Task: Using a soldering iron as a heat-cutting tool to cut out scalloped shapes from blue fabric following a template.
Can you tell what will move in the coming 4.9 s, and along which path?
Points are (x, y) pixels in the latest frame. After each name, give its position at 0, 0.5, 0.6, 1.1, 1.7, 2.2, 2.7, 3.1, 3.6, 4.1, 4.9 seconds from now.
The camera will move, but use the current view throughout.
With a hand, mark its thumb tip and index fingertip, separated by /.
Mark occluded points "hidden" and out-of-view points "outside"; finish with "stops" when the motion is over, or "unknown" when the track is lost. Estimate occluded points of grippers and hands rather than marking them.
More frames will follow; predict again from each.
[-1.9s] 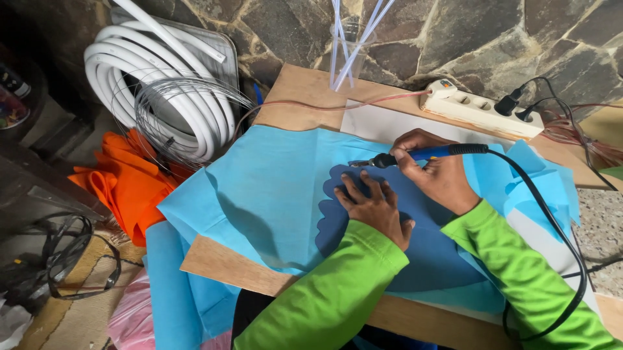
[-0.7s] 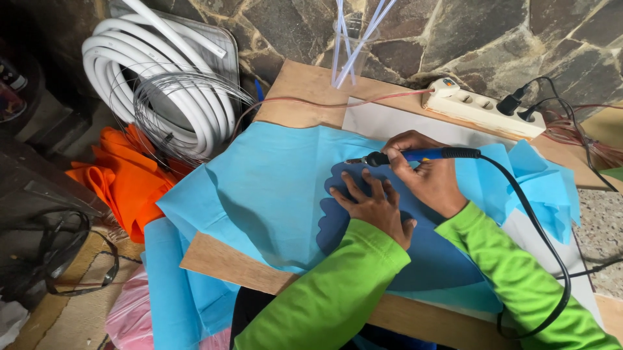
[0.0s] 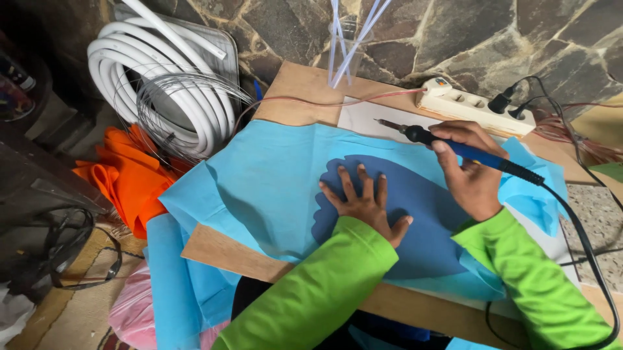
blue and black soldering iron: (453, 149) (488, 175) (477, 173) (432, 164) (427, 166) (422, 164) (411, 164) (404, 169) (403, 175) stops
dark blue scalloped template: (404, 216) (416, 226) stops
light blue fabric sheet: (311, 190) (320, 200) stops
left hand: (405, 219)/(378, 178) (421, 230)/(394, 187) (423, 233)/(396, 188) (406, 228)/(387, 191) (406, 232)/(391, 199) (407, 236)/(391, 201) (409, 240)/(390, 200) (408, 240)/(390, 200) (408, 241)/(389, 200) (409, 240)/(389, 200) (407, 238)/(389, 207)
right hand: (436, 138)/(437, 134) (468, 165)/(466, 160) (457, 164)/(457, 159) (415, 156)/(417, 163) (410, 153)/(409, 163) (404, 153)/(403, 162) (391, 152)/(392, 162) (384, 155)/(384, 167) (382, 163)/(383, 173) stops

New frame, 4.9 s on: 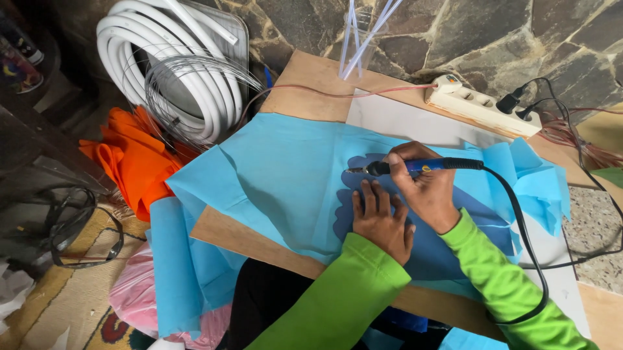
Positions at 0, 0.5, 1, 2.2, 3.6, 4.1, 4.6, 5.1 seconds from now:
blue and black soldering iron: (415, 166) (411, 171) (414, 178) (422, 192) (418, 190) (414, 193) (418, 201) (422, 203)
left hand: (412, 227)/(395, 196) (409, 235)/(395, 196) (412, 232)/(394, 200) (409, 253)/(393, 213) (408, 253)/(391, 213) (408, 253)/(392, 216) (410, 253)/(391, 219) (406, 263)/(389, 221)
right hand: (393, 152)/(392, 164) (388, 156)/(390, 170) (390, 161)/(391, 175) (399, 181)/(398, 186) (391, 180)/(393, 185) (387, 184)/(386, 188) (390, 189)/(394, 201) (392, 192)/(395, 202)

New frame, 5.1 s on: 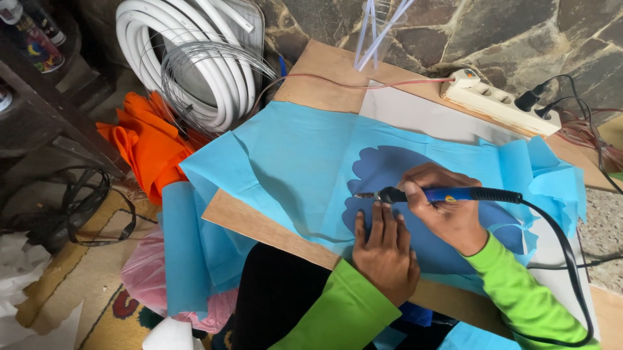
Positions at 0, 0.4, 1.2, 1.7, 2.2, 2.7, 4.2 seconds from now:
blue and black soldering iron: (435, 194) (427, 202) (433, 198) (430, 203) (430, 207) (430, 211) (425, 216)
right hand: (406, 182)/(408, 193) (399, 188)/(403, 200) (403, 186)/(403, 194) (396, 191)/(398, 201) (395, 196)/(400, 206) (395, 198)/(398, 210) (391, 203)/(397, 213)

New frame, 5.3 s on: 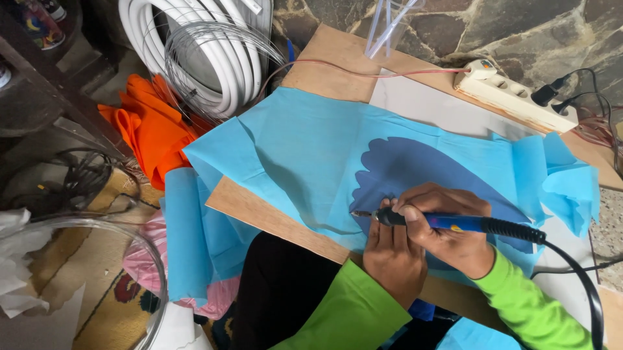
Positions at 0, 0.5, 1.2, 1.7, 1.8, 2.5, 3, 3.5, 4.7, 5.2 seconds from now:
blue and black soldering iron: (443, 223) (488, 213) (617, 224) (615, 295) (592, 301) (446, 271) (431, 265) (439, 267) (443, 269) (443, 280)
dark blue scalloped template: (436, 202) (436, 202) (451, 192) (450, 194) (449, 194) (442, 190) stops
light blue fabric sheet: (345, 169) (345, 169) (359, 156) (359, 153) (358, 152) stops
left hand: (421, 232)/(411, 206) (430, 250)/(411, 214) (399, 224)/(404, 194) (371, 211)/(388, 195) (352, 201)/(382, 189) (352, 214)/(385, 179) (352, 216)/(385, 179) (350, 215)/(386, 180) (351, 214)/(384, 190) (351, 213)/(382, 192)
right hand: (405, 204)/(408, 214) (452, 192)/(449, 200) outside (601, 301)/(613, 281) (569, 303)/(576, 284) (417, 260)/(427, 247) (402, 252)/(413, 242) (408, 251)/(417, 241) (410, 254)/(419, 247) (410, 259)/(421, 259)

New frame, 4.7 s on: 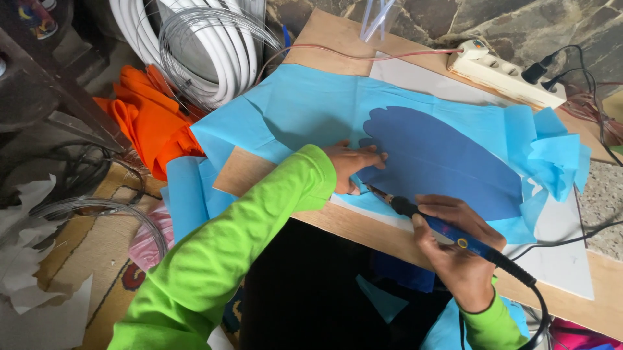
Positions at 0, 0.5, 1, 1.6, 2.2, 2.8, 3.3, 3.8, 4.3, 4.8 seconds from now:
blue and black soldering iron: (444, 228) (444, 238) (451, 239) (456, 240) (470, 235) (483, 235) (484, 235) (471, 243) (487, 242) (507, 243)
left hand: (353, 191)/(384, 167) (353, 191)/(382, 169) (357, 199)/(382, 171) (362, 206)/(380, 172) (360, 205)/(382, 172) (372, 205)/(386, 181) (370, 211)/(384, 182) stops
right hand: (413, 217)/(421, 210) (413, 222)/(423, 221) (418, 221)/(427, 222) (424, 220)/(433, 223) (440, 217)/(446, 222) (455, 219)/(458, 225) (454, 219)/(457, 222) (440, 223)/(447, 229) (455, 223)/(462, 231) (474, 223)/(477, 239)

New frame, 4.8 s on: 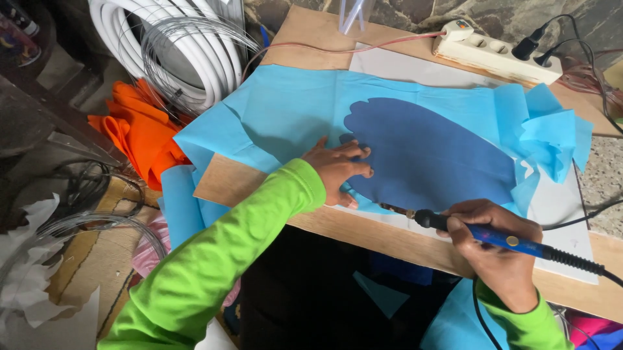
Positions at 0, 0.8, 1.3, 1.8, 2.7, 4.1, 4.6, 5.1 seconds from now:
blue and black soldering iron: (484, 234) (501, 244) (559, 252) (516, 229) (546, 242) (513, 239) (522, 240) (532, 241)
left hand: (353, 208)/(368, 177) (352, 208)/(368, 176) (352, 208)/(371, 172) (377, 205)/(375, 175) (387, 214)/(400, 181) (369, 206)/(398, 183) (382, 207)/(396, 183) (383, 210)/(397, 183)
right hand: (450, 215)/(454, 231) (469, 226)/(477, 242) (517, 239)/(547, 246) (512, 250)/(495, 227) (536, 233)/(517, 228) (492, 227)/(481, 226) (498, 226)/(488, 227) (501, 224)/(497, 229)

